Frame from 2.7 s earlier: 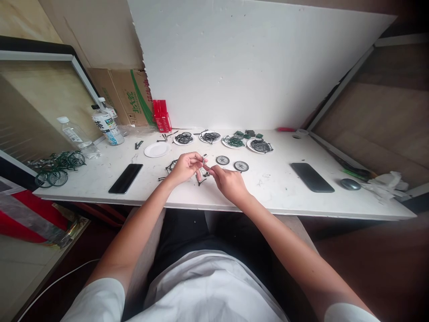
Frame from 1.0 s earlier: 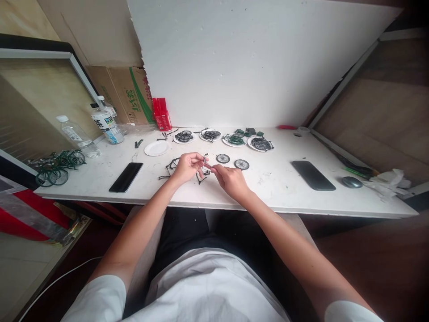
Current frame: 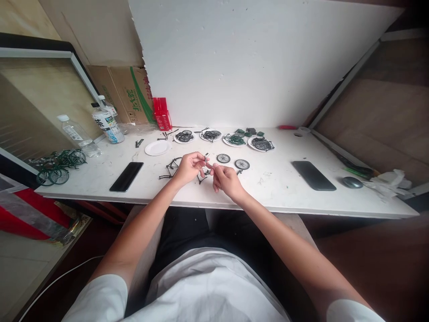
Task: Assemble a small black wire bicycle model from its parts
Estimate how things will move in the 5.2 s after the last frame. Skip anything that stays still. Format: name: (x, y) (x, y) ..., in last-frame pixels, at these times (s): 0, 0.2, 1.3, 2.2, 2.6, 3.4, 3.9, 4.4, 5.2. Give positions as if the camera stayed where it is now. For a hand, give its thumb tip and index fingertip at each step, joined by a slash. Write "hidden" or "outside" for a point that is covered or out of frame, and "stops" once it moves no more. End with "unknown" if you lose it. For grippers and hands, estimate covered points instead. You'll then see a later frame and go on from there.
right hand: (214, 161)/(213, 176) (215, 166)/(217, 177) (213, 165)/(212, 177) (214, 169)/(213, 173) (215, 165)/(212, 176) (215, 167)/(213, 168) (215, 166)/(214, 175) stops

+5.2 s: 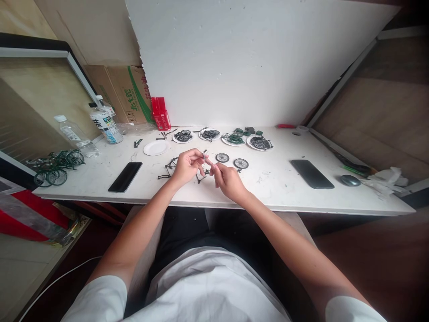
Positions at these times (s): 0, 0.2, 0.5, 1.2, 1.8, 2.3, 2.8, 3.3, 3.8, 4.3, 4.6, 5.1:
small bicycle crank and pedal assembly: (204, 157) (203, 157) (203, 156) (203, 157) (204, 157) (204, 158) (206, 160) (207, 165) (210, 165) (205, 163) (210, 165) (210, 165)
tiny screwdriver: (210, 163) (209, 162) (209, 162) (209, 162) (210, 162) (224, 162) hidden hidden hidden hidden hidden hidden
left hand: (208, 157)/(203, 160) (208, 157)/(203, 159) (208, 157)/(202, 160) (207, 158)/(201, 161) (207, 158)/(204, 160) (208, 162)/(205, 159) (207, 163)/(207, 160) (213, 168)/(211, 168) (215, 167)/(213, 170) (209, 167)/(208, 160) (212, 168)/(213, 163) (209, 164)/(209, 161)
right hand: (212, 165)/(211, 177) (212, 165)/(211, 175) (213, 167)/(212, 170) (213, 164)/(210, 175) (213, 159)/(210, 174) (221, 161)/(218, 162) (216, 171)/(214, 171) (212, 171)/(207, 162) (215, 167)/(212, 165) stops

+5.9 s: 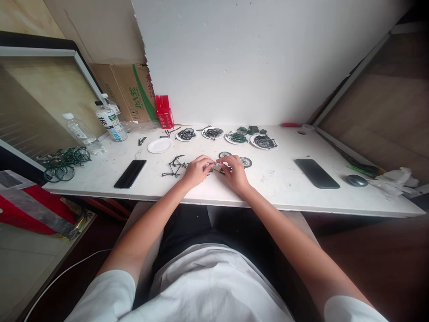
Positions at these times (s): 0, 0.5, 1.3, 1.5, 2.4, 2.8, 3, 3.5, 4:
black miniature bicycle frame: (176, 164) (176, 164) (176, 164) (176, 164) (176, 164) (176, 164) (176, 164) (184, 151) (209, 153)
left hand: (214, 165)/(215, 164) (215, 167)/(215, 165) (216, 167)/(214, 161) (212, 166)/(211, 158) (176, 174)/(172, 166) (171, 180)/(169, 173) (172, 177)/(169, 173) (183, 160)/(181, 153) (204, 164)/(204, 160)

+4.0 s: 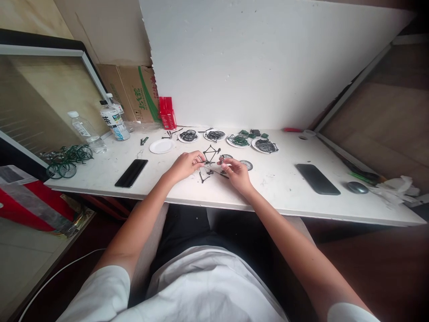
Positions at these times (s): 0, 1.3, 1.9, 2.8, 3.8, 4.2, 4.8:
black miniature bicycle frame: (210, 155) (214, 162) (217, 167) (217, 168) (217, 167) (202, 155) (189, 155)
small bicycle crank and pedal assembly: (220, 163) (219, 168) (224, 169) (223, 171) (223, 171) (223, 165) hidden
left hand: (205, 166)/(205, 162) (216, 162)/(212, 164) (220, 164)/(216, 165) (220, 166)/(217, 167) (218, 166)/(216, 169) (203, 150)/(199, 153) (188, 155)/(187, 156)
right hand: (221, 164)/(221, 163) (222, 168)/(222, 169) (225, 171)/(226, 172) (224, 172)/(222, 171) (220, 173)/(227, 175) (225, 160)/(223, 166) (215, 173)/(214, 174)

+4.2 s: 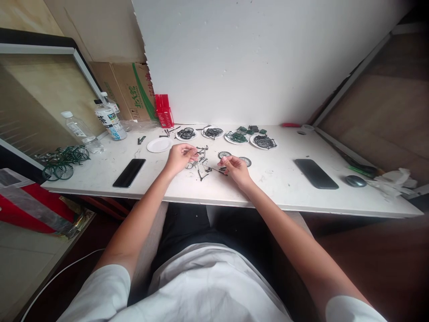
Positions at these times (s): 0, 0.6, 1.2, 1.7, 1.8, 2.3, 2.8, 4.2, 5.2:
black miniature bicycle frame: (199, 153) (186, 153) (186, 153) (182, 153) stops
small black wire bicycle rack piece: (202, 174) (202, 174) (202, 174) (202, 164) (202, 164) (207, 165) (205, 161) stops
left hand: (200, 148)/(197, 151) (185, 154)/(185, 155) (185, 154)/(185, 157) (200, 156)/(200, 157) (207, 159)/(206, 159) (214, 169)/(212, 166) (210, 163)/(207, 157) (199, 163)/(202, 159) (203, 164)/(205, 162)
right hand: (222, 157)/(221, 163) (213, 171)/(212, 171) (210, 178)/(206, 175) (215, 169)/(211, 171) (216, 167)/(212, 169) (221, 166)/(217, 161) (215, 168)/(214, 166) stops

